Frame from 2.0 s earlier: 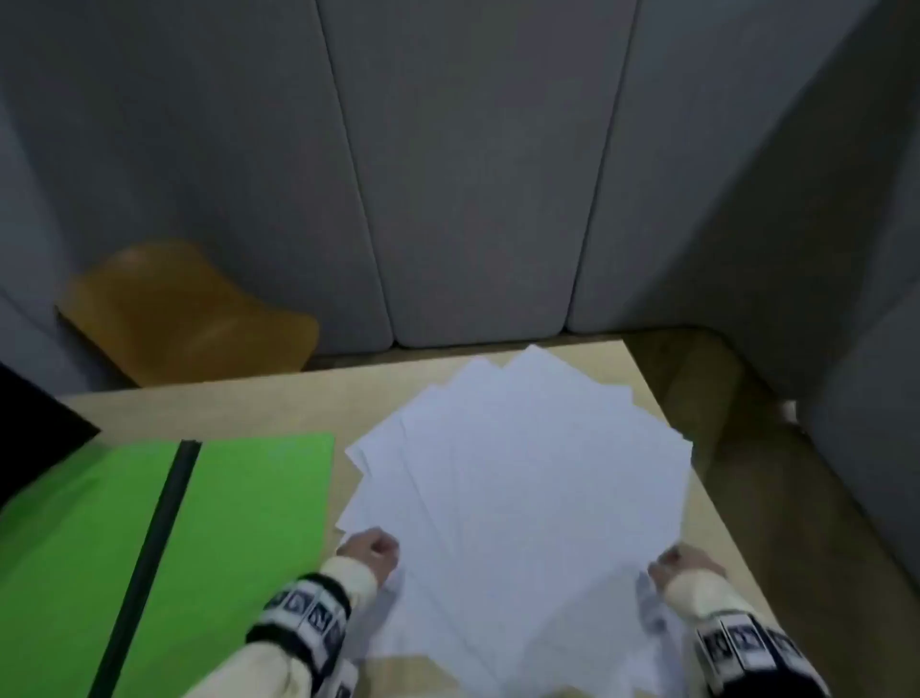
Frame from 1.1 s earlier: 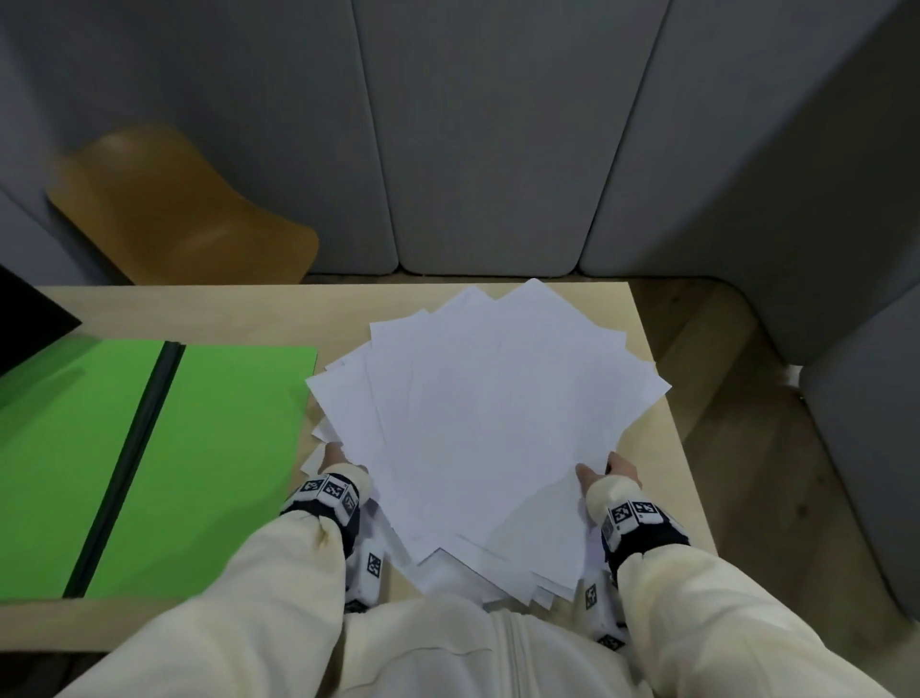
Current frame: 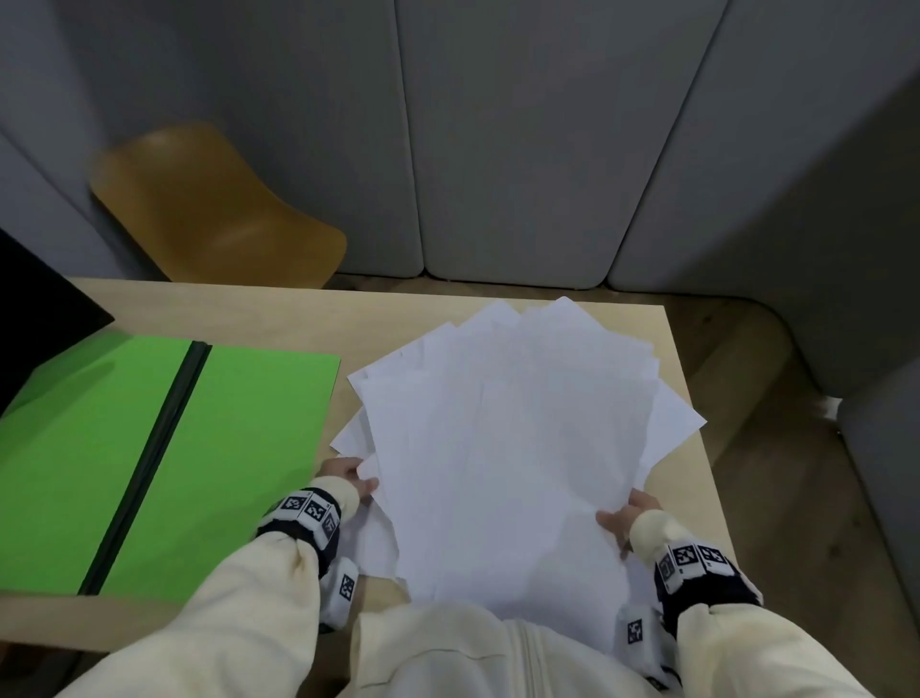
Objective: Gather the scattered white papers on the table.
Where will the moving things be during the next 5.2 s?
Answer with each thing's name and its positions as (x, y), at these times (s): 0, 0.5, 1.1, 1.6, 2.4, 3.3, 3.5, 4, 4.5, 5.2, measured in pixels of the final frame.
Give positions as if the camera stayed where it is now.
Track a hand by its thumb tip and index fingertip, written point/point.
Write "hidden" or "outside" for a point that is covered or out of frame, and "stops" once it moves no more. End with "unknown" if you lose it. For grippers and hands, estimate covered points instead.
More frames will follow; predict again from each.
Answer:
left hand: (374, 486)/(366, 479) (379, 485)/(387, 484) (353, 426)/(393, 458) (385, 464)/(379, 474) (387, 468)/(376, 475) (376, 467)/(361, 474) (372, 465)/(358, 476) (387, 478)/(365, 482) (387, 478)/(360, 479) (379, 482)/(350, 478)
right hand: (603, 520)/(607, 509) (588, 494)/(614, 495) (586, 495)/(619, 498) (595, 471)/(598, 476) (592, 451)/(584, 454) (662, 454)/(660, 450) (630, 474)/(634, 481) (573, 529)/(554, 522) (599, 472)/(637, 475) (622, 474)/(642, 472)

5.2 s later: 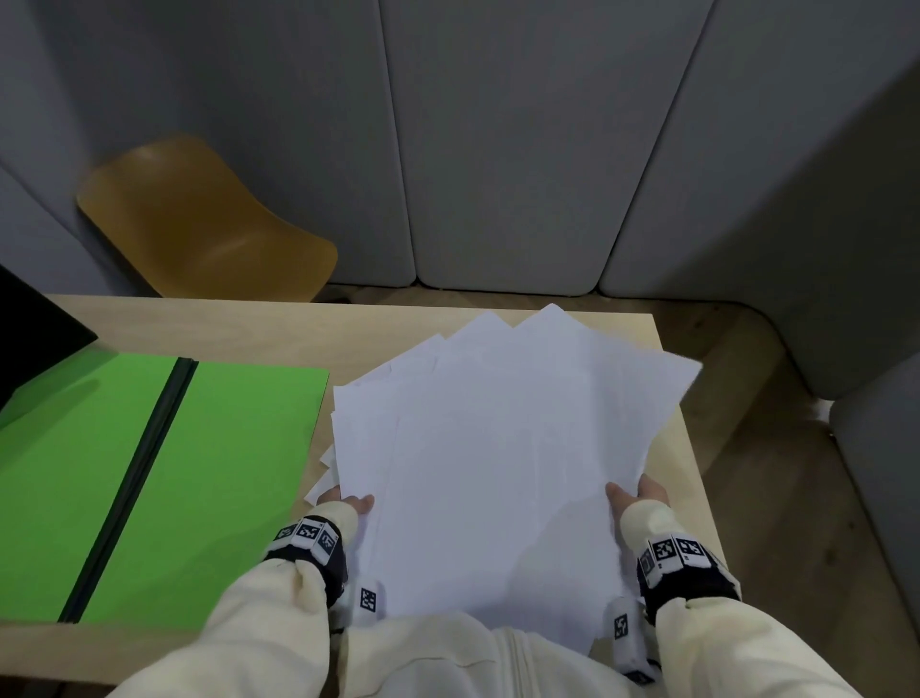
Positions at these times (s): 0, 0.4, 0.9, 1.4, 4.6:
stack of white papers: (494, 471) (508, 470) (518, 464) (522, 461) (468, 483)
left hand: (367, 498)/(339, 494) (367, 497)/(339, 493) (366, 492)/(336, 487) (347, 495)/(331, 498) unknown
right hand: (612, 485)/(632, 483) (636, 516)/(648, 509) (676, 484)/(676, 478) (688, 479)/(693, 476) (595, 517)/(602, 511)

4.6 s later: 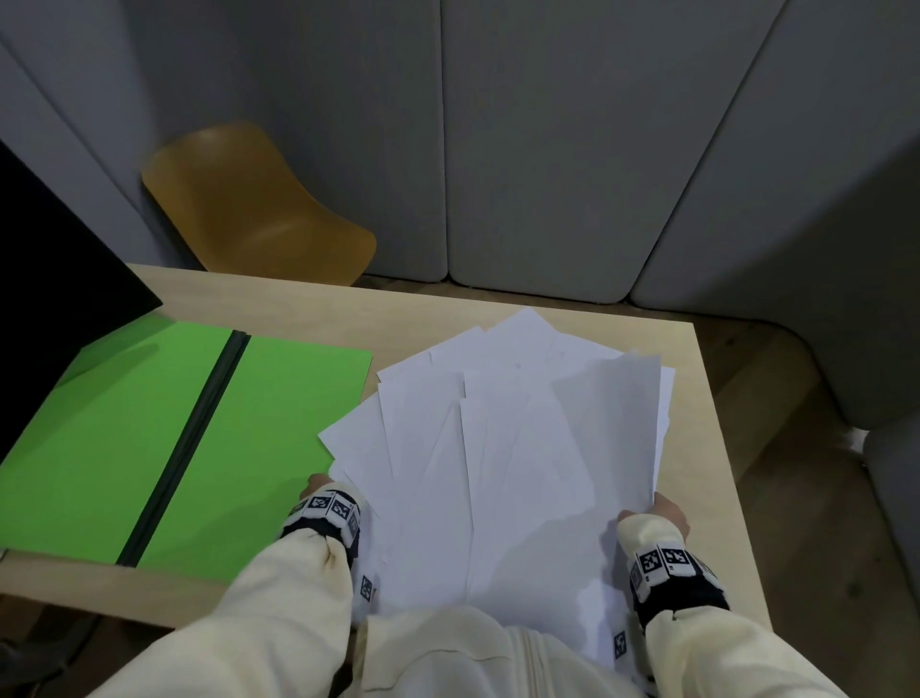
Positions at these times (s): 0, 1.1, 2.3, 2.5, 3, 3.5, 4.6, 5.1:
stack of white papers: (500, 472) (513, 454) (520, 463) (522, 461) (515, 459) (507, 461) (506, 460) (511, 454)
right hand: (627, 516)/(633, 512) (636, 488)/(647, 477) (632, 505)/(653, 496) (645, 522)/(678, 526) (637, 490)/(652, 490) (617, 489)/(633, 495) (619, 477)/(649, 491) (652, 474)/(668, 479)

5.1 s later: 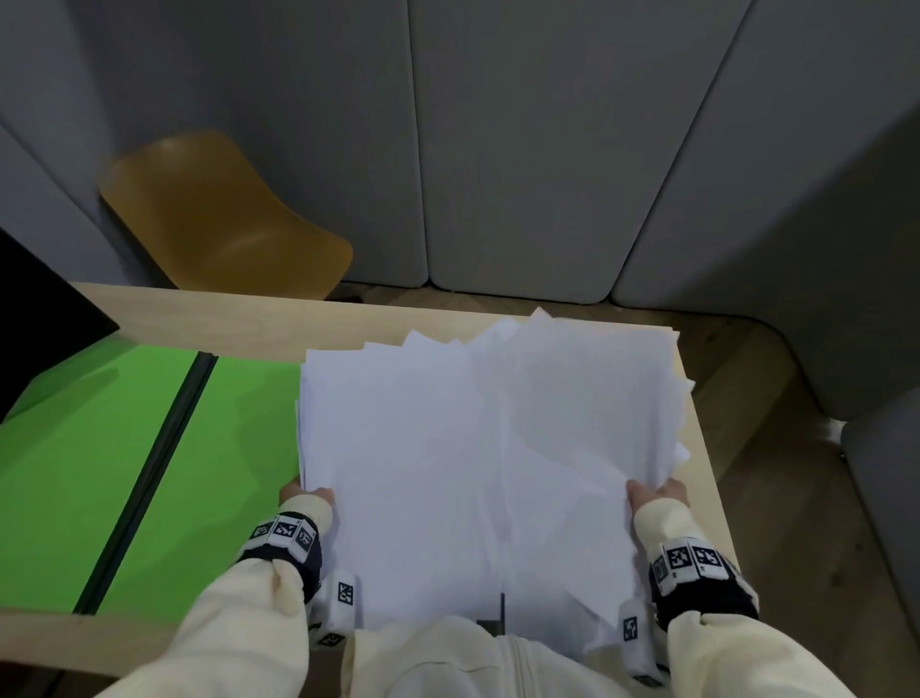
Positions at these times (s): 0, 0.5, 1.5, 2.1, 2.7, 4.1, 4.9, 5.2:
stack of white papers: (492, 472) (512, 445) (510, 487) (506, 486) (494, 484) (475, 492) (479, 485) (473, 483)
left hand: (328, 496)/(299, 493) (325, 480)/(297, 490) (386, 490)/(321, 501) (414, 502)/(333, 476) (389, 508)/(323, 482) (367, 478)/(329, 480) (418, 466)/(381, 472) (405, 481)/(390, 483)
right hand: (635, 488)/(652, 491) (653, 462)/(685, 471) (598, 522)/(605, 508) (635, 500)/(663, 486) (632, 484)/(667, 457) (598, 475)/(593, 490) (552, 493)/(582, 484) (544, 493)/(579, 478)

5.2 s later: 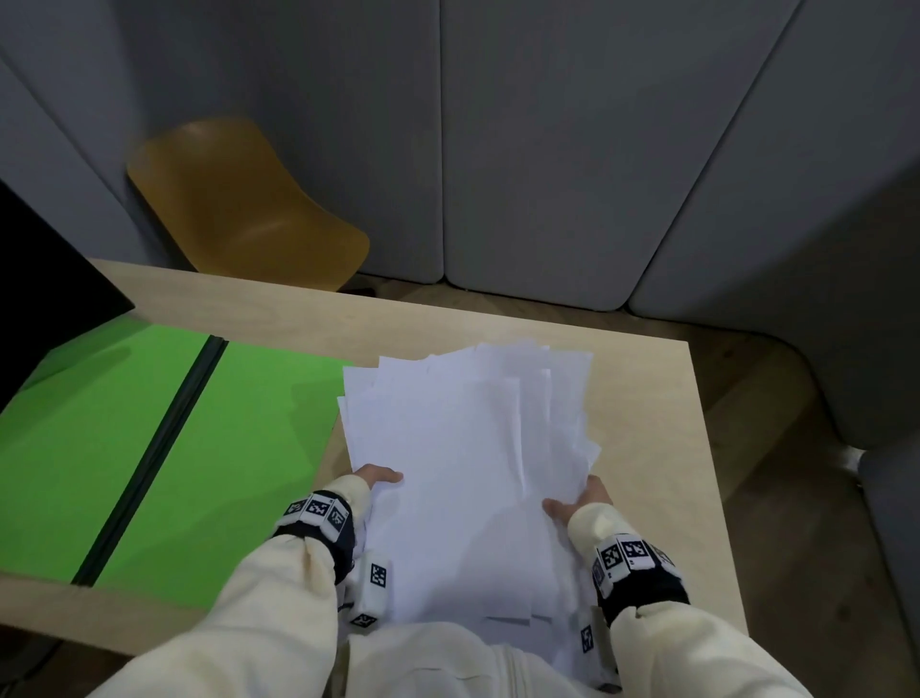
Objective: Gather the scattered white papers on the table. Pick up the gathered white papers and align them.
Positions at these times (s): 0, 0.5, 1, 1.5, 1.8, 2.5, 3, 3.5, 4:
stack of white papers: (471, 486) (468, 485) (485, 480) (530, 318) (553, 303) (544, 304) (525, 324) stops
left hand: (403, 479)/(388, 480) (413, 482)/(406, 478) (403, 487)/(380, 476) (428, 380)/(376, 389) (439, 378)/(380, 398) (462, 372)/(419, 391) (440, 390)/(411, 377) (445, 398)/(415, 377) (452, 371)/(404, 340)
right hand: (543, 503)/(579, 490) (540, 513)/(567, 492) (543, 506)/(584, 492) (578, 413)/(637, 422) (600, 393)/(646, 399) (598, 396)/(613, 380) (578, 409)/(603, 390) (599, 400)/(624, 378) (601, 385)/(634, 357)

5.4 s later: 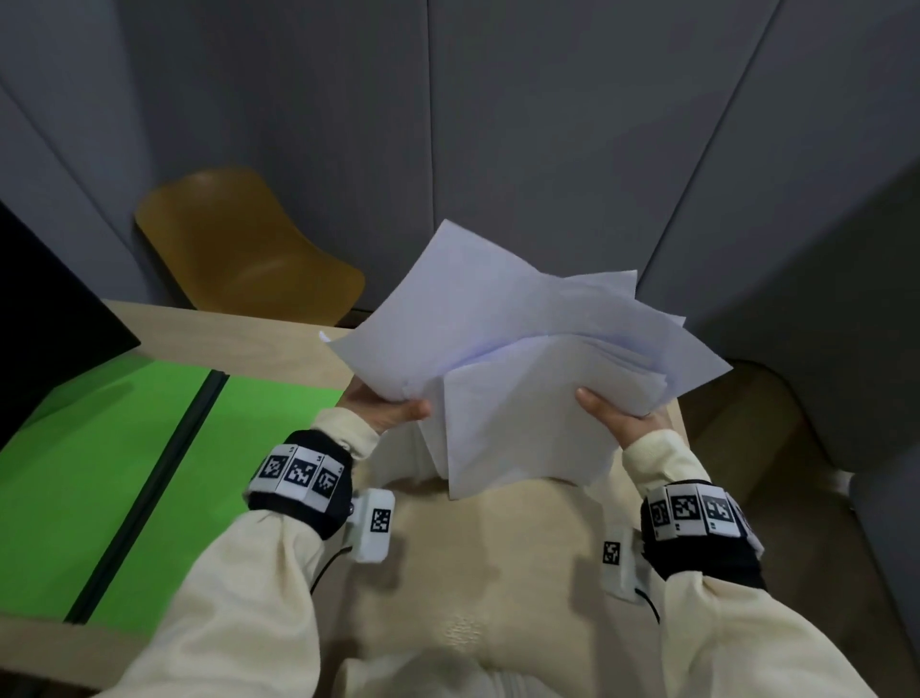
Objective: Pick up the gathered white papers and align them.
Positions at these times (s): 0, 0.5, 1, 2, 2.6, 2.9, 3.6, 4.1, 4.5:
stack of white papers: (517, 367) (505, 360) (505, 358) (511, 393) (528, 394) (518, 384) (531, 393) (521, 386) (511, 403)
left hand: (446, 413)/(410, 355) (416, 342)/(395, 347) (395, 337)/(382, 352) (441, 407)/(412, 365) (401, 423)/(408, 398) (391, 358)/(379, 342) (474, 350)/(419, 258) (458, 401)/(417, 347) (447, 385)/(422, 358)
right hand: (583, 390)/(616, 365) (585, 406)/(608, 382) (584, 404)/(610, 372) (569, 397)/(598, 374) (586, 382)/(631, 364) (581, 390)/(625, 369) (594, 394)/(635, 367) (597, 386)/(632, 358) (566, 415)/(595, 392)

